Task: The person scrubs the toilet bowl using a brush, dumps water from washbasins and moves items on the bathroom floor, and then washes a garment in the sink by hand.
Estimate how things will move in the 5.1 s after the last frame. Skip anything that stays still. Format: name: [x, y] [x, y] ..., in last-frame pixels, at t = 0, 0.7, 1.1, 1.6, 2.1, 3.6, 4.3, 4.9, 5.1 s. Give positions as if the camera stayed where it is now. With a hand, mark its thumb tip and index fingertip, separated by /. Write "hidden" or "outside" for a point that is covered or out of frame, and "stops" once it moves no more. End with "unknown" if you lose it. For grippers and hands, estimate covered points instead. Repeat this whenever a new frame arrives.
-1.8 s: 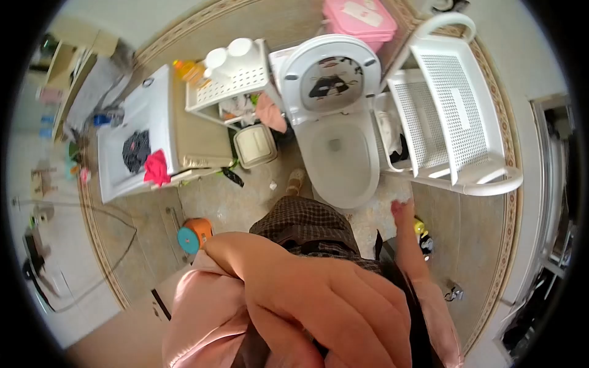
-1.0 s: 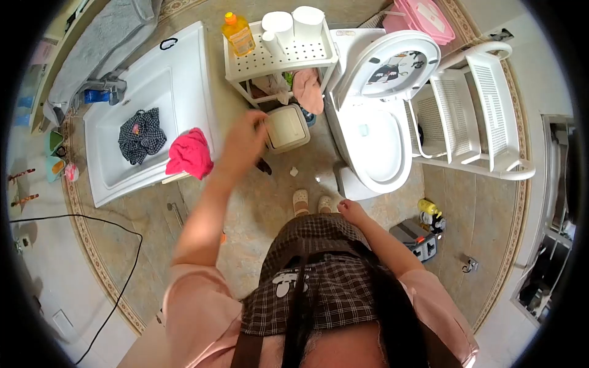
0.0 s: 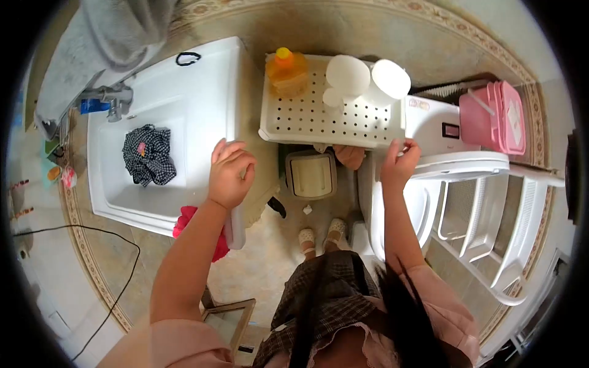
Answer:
toilet brush with white handle: hidden hidden hidden hidden hidden [409, 260] [393, 217] [391, 233] [403, 232]
right hand: [395, 145]/[404, 142] [389, 111]/[390, 112] [389, 132]/[400, 127] [352, 168]/[359, 160] [351, 133]/[348, 125] [420, 288]/[419, 286] [389, 232]/[387, 228] [393, 254]/[389, 252] [403, 256]/[406, 250]

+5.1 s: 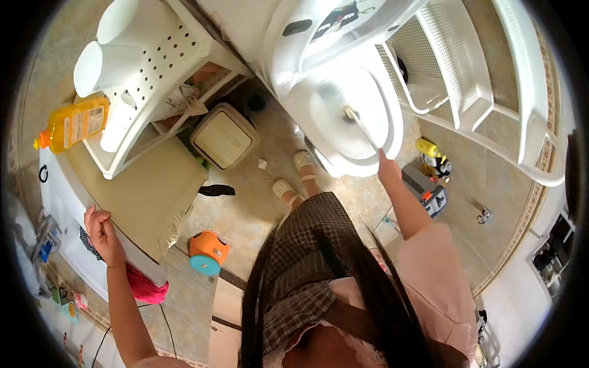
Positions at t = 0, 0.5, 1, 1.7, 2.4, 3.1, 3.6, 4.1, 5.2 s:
toilet brush with white handle: [364, 132] [346, 122] [356, 146] [346, 118] [344, 116] [329, 104] [348, 104] [345, 106] [400, 132]
right hand: [381, 161]/[381, 151] [359, 159]/[356, 151] [371, 177]/[372, 164] [361, 153]/[361, 143] [353, 139]/[355, 133] [333, 117]/[331, 120] [374, 125]/[363, 112] [359, 122]/[356, 111] [423, 174]/[419, 156]

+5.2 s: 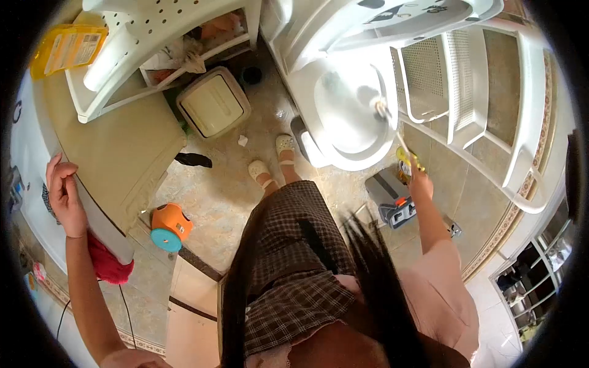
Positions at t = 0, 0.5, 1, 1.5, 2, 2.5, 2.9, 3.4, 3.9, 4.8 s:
toilet brush with white handle: [398, 134] [399, 162] [335, 95] [342, 87] [341, 79] [341, 87] [350, 121] [340, 113] [373, 96] [351, 145]
right hand: [412, 178]/[411, 160] [400, 199]/[404, 187] [339, 111]/[340, 105] [355, 93]/[353, 92] [354, 78]/[351, 77] [353, 91]/[351, 90] [363, 148]/[362, 148] [353, 140]/[347, 144] [381, 118]/[376, 114] [363, 174]/[364, 163]

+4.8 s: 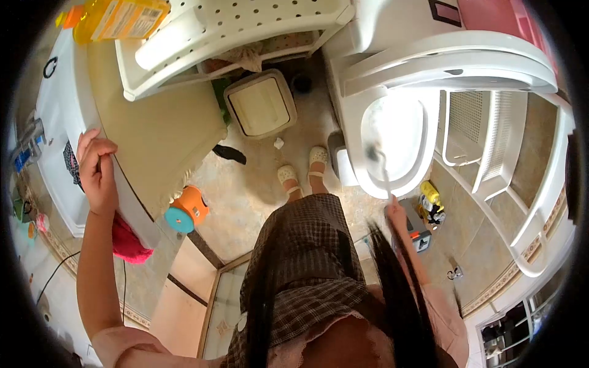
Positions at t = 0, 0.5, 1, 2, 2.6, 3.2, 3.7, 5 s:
toilet brush with white handle: [384, 175] [385, 182] [332, 148] [309, 78] [316, 82] [316, 82] [316, 82] hidden
bright pink cloth: [131, 243] [131, 243] [131, 243] [131, 243] [131, 243] [131, 243] [114, 255] [74, 226]
left hand: [105, 151]/[111, 154] [104, 152]/[109, 153] [102, 154]/[107, 156] [101, 156]/[105, 156] [101, 156]/[106, 151] [260, 276]/[258, 268] [238, 287]/[241, 284] [207, 267]/[210, 264]
right hand: [389, 204]/[392, 194] [392, 211]/[395, 201] [356, 185]/[355, 171] [326, 87]/[324, 76] [321, 209]/[320, 203] [287, 253]/[287, 242] [146, 296]/[134, 293] [153, 242]/[145, 238]

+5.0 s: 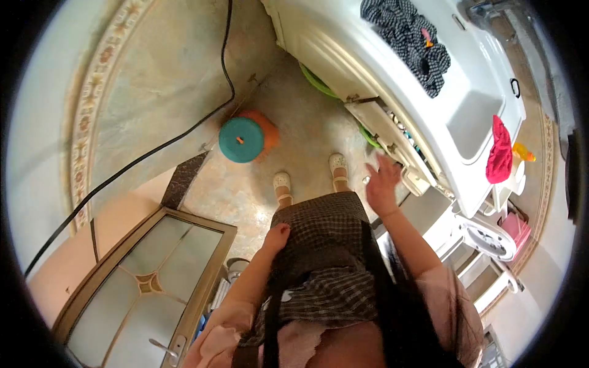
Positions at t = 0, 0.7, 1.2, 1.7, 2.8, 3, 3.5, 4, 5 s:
small green basin: [370, 137] [369, 128] [365, 138] [370, 216] stops
large green basin: [318, 83] [318, 83] [318, 83] [318, 83] [322, 114] [322, 128] [326, 151] [314, 159] [387, 304]
left hand: [289, 230]/[286, 229] [277, 220]/[276, 219] [265, 216]/[265, 214] [270, 214]/[270, 212] [276, 125]/[273, 124] [285, 105]/[280, 101] [293, 122]/[289, 130] [251, 148]/[254, 152] [174, 251]/[188, 228]
right hand: [374, 180]/[369, 165] [350, 138]/[356, 128] [339, 154]/[343, 152] [324, 163]/[327, 162] [336, 143]/[337, 143] [338, 170]/[339, 170] [359, 184]/[356, 185] [366, 180]/[359, 183] [474, 276]/[462, 273]

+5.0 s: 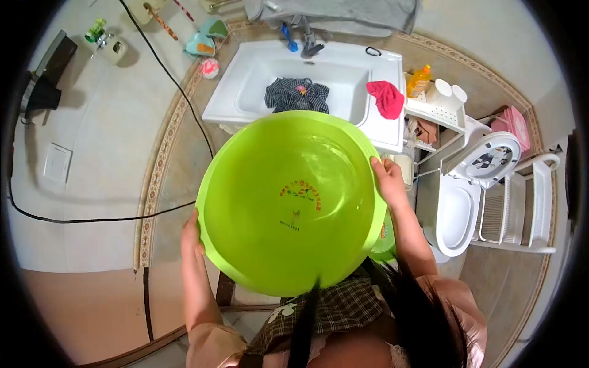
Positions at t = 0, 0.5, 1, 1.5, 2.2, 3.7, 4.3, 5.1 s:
large green basin: [291, 202] [293, 172] [287, 167] [286, 171] [299, 160] [462, 206] [470, 223] [467, 216]
left hand: [193, 212]/[202, 213] [191, 140]/[201, 145] [192, 131]/[201, 139] [194, 131]/[203, 137] [201, 107]/[210, 113] [446, 145]/[441, 143] [463, 192]/[458, 188] [456, 192]/[449, 187]
right hand: [374, 160]/[371, 170] [394, 136]/[388, 144] [384, 128]/[379, 138] [384, 133]/[377, 142] [403, 146]/[396, 151] [495, 258]/[491, 255] [496, 254]/[491, 251] [496, 236]/[491, 235]

